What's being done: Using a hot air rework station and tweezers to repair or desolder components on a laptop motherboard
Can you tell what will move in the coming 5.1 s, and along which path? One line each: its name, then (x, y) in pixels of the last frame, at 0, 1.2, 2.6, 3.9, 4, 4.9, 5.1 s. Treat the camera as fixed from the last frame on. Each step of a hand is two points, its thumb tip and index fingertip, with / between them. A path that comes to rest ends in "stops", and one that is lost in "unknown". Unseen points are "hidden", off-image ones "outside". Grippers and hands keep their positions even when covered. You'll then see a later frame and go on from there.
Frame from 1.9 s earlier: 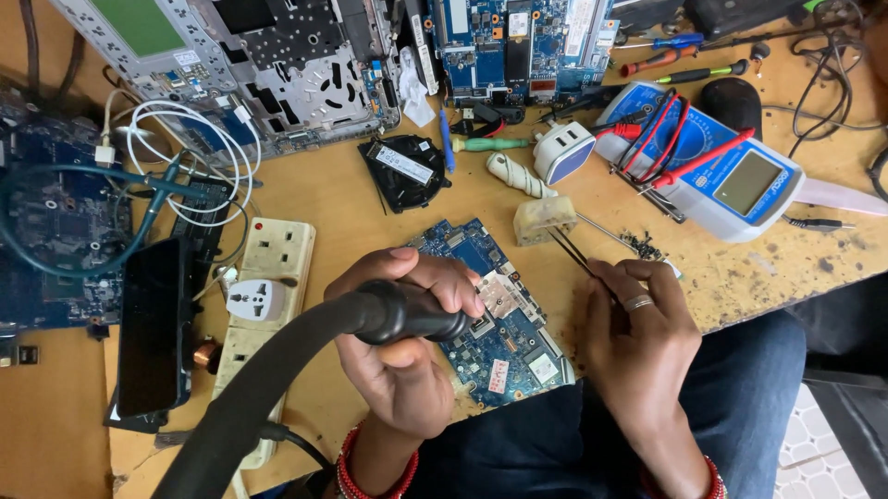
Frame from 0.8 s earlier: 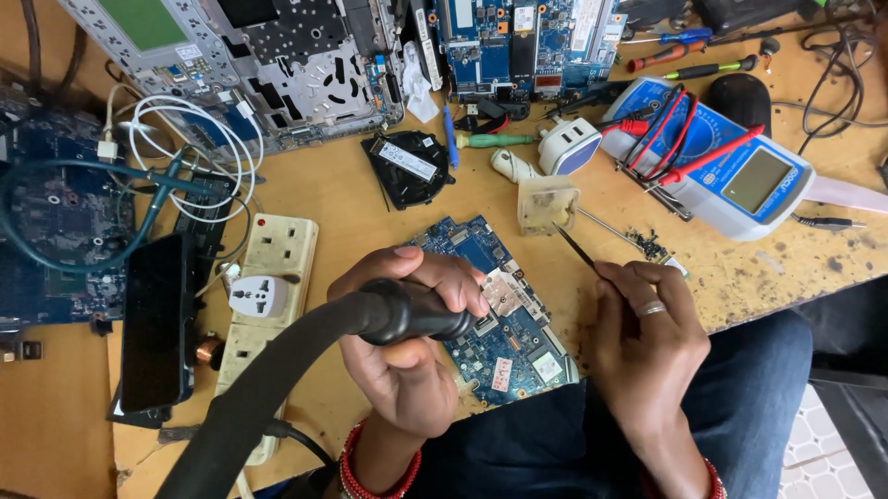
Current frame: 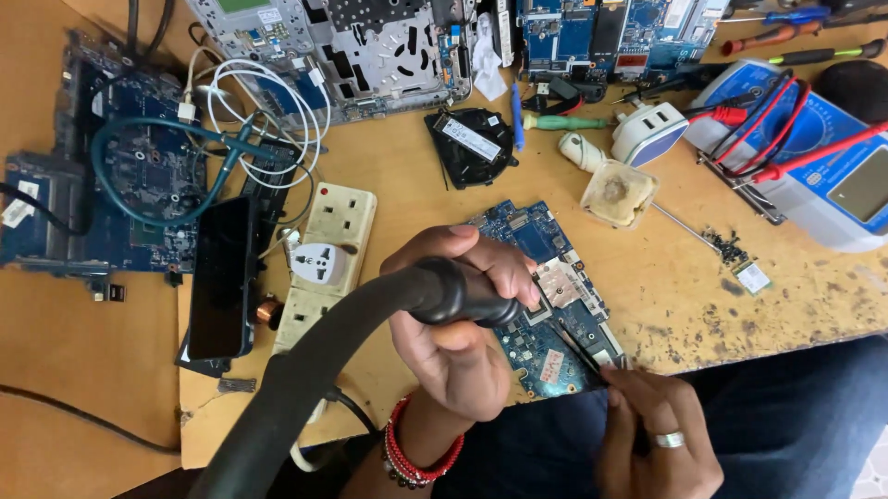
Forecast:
black hot air gun with hose: (458, 292) (437, 291) (447, 283) (453, 284) stops
black tweezers: (591, 363) (557, 362) (559, 366) (565, 373) (566, 373) (571, 375) (573, 377)
left hand: (452, 331)/(464, 243) (426, 331)/(437, 242) (440, 322)/(457, 237) (447, 323)/(468, 234) (447, 323)/(468, 233) (452, 323)/(476, 234) (453, 323)/(477, 234)
right hand: (620, 383)/(606, 366) (567, 365)/(566, 373) (551, 362)/(573, 375) (568, 376)/(584, 382) (570, 375)/(588, 379) (576, 384)/(596, 378) (581, 385)/(600, 379)

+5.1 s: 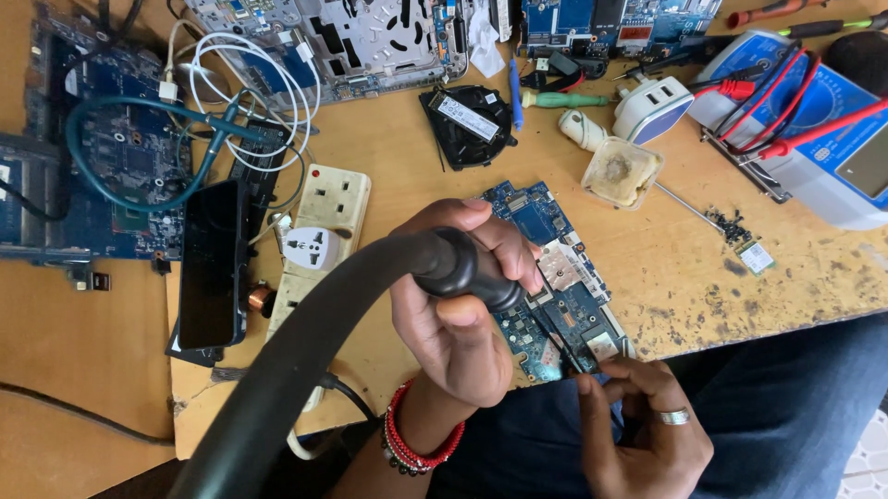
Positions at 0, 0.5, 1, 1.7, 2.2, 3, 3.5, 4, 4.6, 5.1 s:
black hot air gun with hose: (461, 266) (466, 264) (471, 258) (474, 277) (481, 277) (483, 278) (482, 278) (482, 278) (480, 278) (474, 279)
black tweezers: (574, 363) (631, 384) (678, 347) (662, 237) (671, 254) (655, 260) (653, 259) (650, 259) (653, 255) (628, 305)
small translucent flux container: (622, 173) (622, 173) (622, 173) (622, 173) (626, 203) stops
left hand: (454, 309)/(477, 215) (459, 307)/(486, 214) (468, 302)/(495, 216) (475, 314)/(484, 226) (478, 309)/(488, 225) (470, 310)/(485, 225) (474, 308)/(487, 228) (475, 310)/(486, 227) (471, 307)/(484, 227) (464, 316)/(479, 233)
right hand: (583, 371)/(603, 365) (641, 384)/(663, 383) (701, 360)/(698, 341) (683, 255)/(679, 229) (678, 261)/(682, 238) (664, 275)/(668, 249) (657, 275)/(666, 247) (659, 276)/(663, 248) (665, 271)/(664, 248) (651, 328)/(646, 299)

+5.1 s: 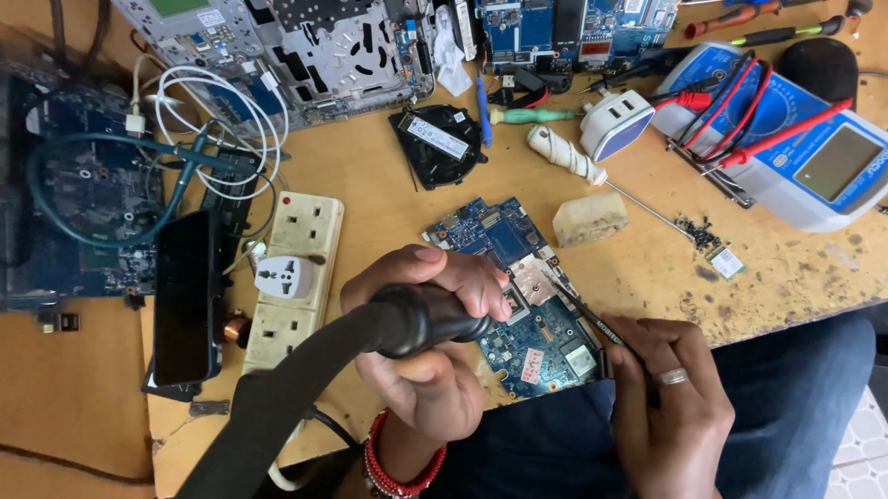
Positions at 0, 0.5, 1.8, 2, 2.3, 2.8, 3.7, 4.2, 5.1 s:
black hot air gun with hose: (420, 317) (410, 317) (344, 333) (345, 326) (351, 322) (365, 317) (374, 313) (371, 316) (388, 302)
black tweezers: (597, 320) (558, 327) (552, 284) (550, 284) (550, 286) (554, 285) (568, 280) stops
left hand: (408, 359)/(427, 269) (394, 355)/(415, 268) (323, 375)/(316, 278) (326, 365)/(336, 269) (340, 363)/(347, 265) (352, 352)/(360, 258) (362, 350)/(369, 253) (355, 353)/(366, 254) (378, 343)/(388, 244)
right hand: (620, 343)/(613, 314) (579, 353)/(573, 320) (594, 288)/(571, 274) (599, 283)/(566, 272) (584, 288)/(562, 275) (587, 285)/(562, 273) (619, 282)/(583, 271) stops

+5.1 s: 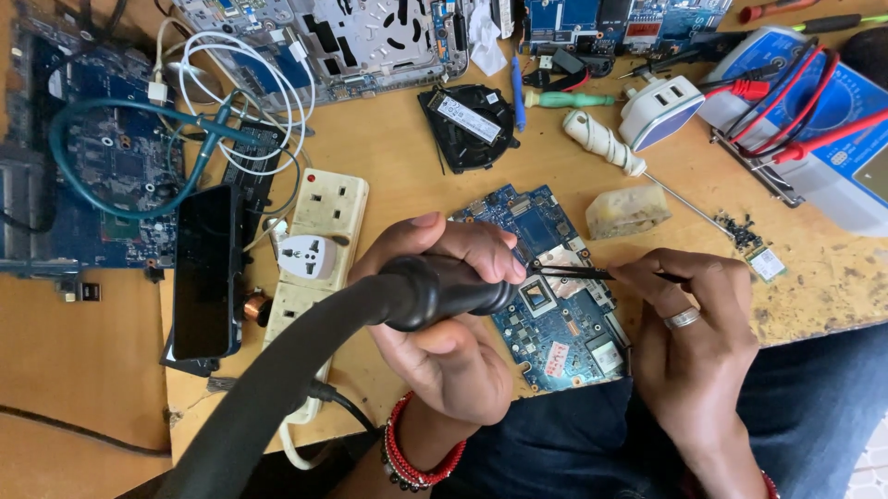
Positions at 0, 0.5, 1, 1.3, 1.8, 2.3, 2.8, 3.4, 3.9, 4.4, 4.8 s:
black hot air gun with hose: (437, 290) (427, 295) (441, 284) (458, 275) (475, 275) (504, 286) (522, 300) (506, 291) stops
black tweezers: (605, 274) (595, 278) (600, 278) (615, 279) (618, 297) (636, 317) (691, 271) (685, 258) stops
left hand: (431, 334)/(435, 228) (416, 335)/(422, 230) (430, 328)/(439, 225) (451, 321)/(453, 214) (473, 318)/(476, 211) (505, 327)/(517, 224) (517, 344)/(528, 239) (493, 327)/(501, 228) stops
right hand: (661, 280)/(621, 269) (640, 281)/(604, 270) (658, 289)/(612, 272) (670, 291)/(637, 273) (681, 311)/(641, 292) (701, 340)/(660, 315) (724, 283)/(717, 270) (706, 266)/(702, 255) (707, 262)/(696, 254) (710, 266)/(702, 254) (714, 267)/(696, 254)

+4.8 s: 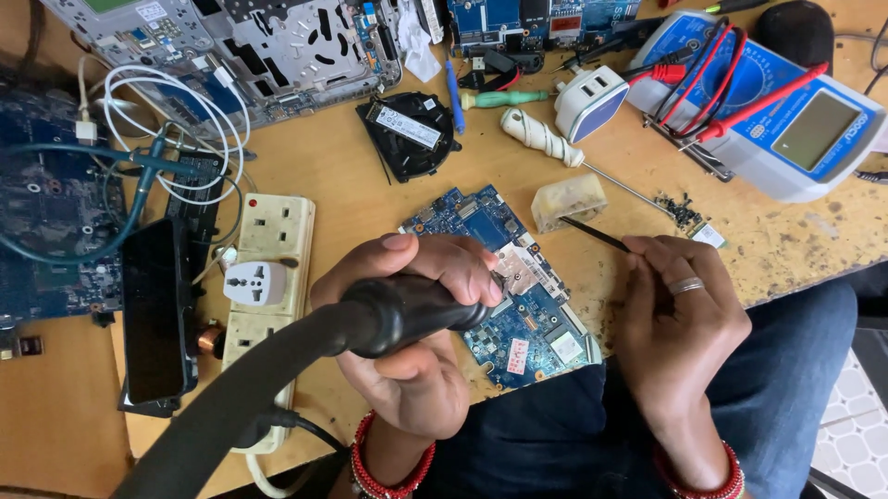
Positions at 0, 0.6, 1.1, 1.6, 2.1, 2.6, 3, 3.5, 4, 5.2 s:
black hot air gun with hose: (404, 310) (405, 309) (378, 302) (376, 301) (376, 299) (384, 295) (381, 295) (390, 292) (421, 296) (421, 299)
black tweezers: (617, 244) (604, 305) (551, 313) (552, 310) (549, 317) (553, 321) (546, 322) (548, 330) (560, 340) (573, 342)
left hand: (386, 355)/(399, 251) (383, 350)/(399, 246) (363, 345)/(366, 239) (363, 345)/(366, 239) (365, 344)/(369, 238) (376, 340)/(376, 234) (371, 340)/(372, 235) (383, 332)/(385, 234) (420, 342)/(433, 239) (417, 344)/(438, 242)
right hand: (649, 252)/(632, 241) (637, 308)/(621, 302) (580, 325)/(575, 311) (577, 322)/(572, 304) (568, 331)/(570, 319) (572, 334)/(577, 325) (560, 334)/(563, 322) (558, 345)/(567, 333) (570, 348)/(574, 338) (591, 348)/(592, 341)

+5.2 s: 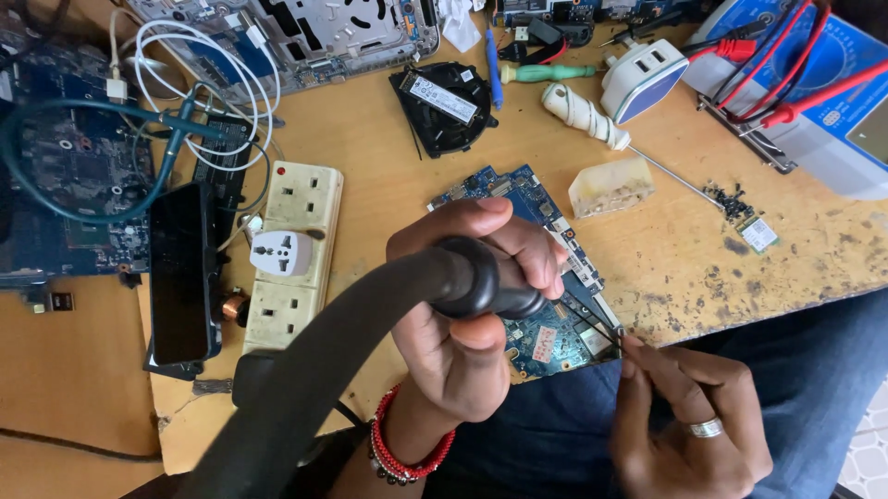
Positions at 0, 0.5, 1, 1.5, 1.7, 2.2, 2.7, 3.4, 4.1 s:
black hot air gun with hose: (479, 281) (466, 286) (469, 293) (454, 297) (453, 297) (448, 297) (447, 300) (450, 301) (466, 300)
black tweezers: (615, 337) (653, 338) (669, 312) (643, 313) (632, 314) (631, 311) (625, 312) (626, 311) (641, 308)
left hand: (479, 330)/(495, 220) (466, 334)/(482, 222) (478, 338)/(489, 246) (456, 346)/(471, 244) (455, 348)/(470, 243) (445, 350)/(470, 247) (448, 356)/(470, 247) (454, 356)/(471, 249) (469, 351)/(485, 249)
right hand: (634, 345)/(637, 338) (659, 345)/(681, 343) (675, 320)/(702, 321) (651, 319)/(678, 312) (638, 318)/(675, 313) (638, 314)/(684, 307) (629, 313)/(672, 306) (634, 311)/(673, 308) (649, 312)/(692, 308)

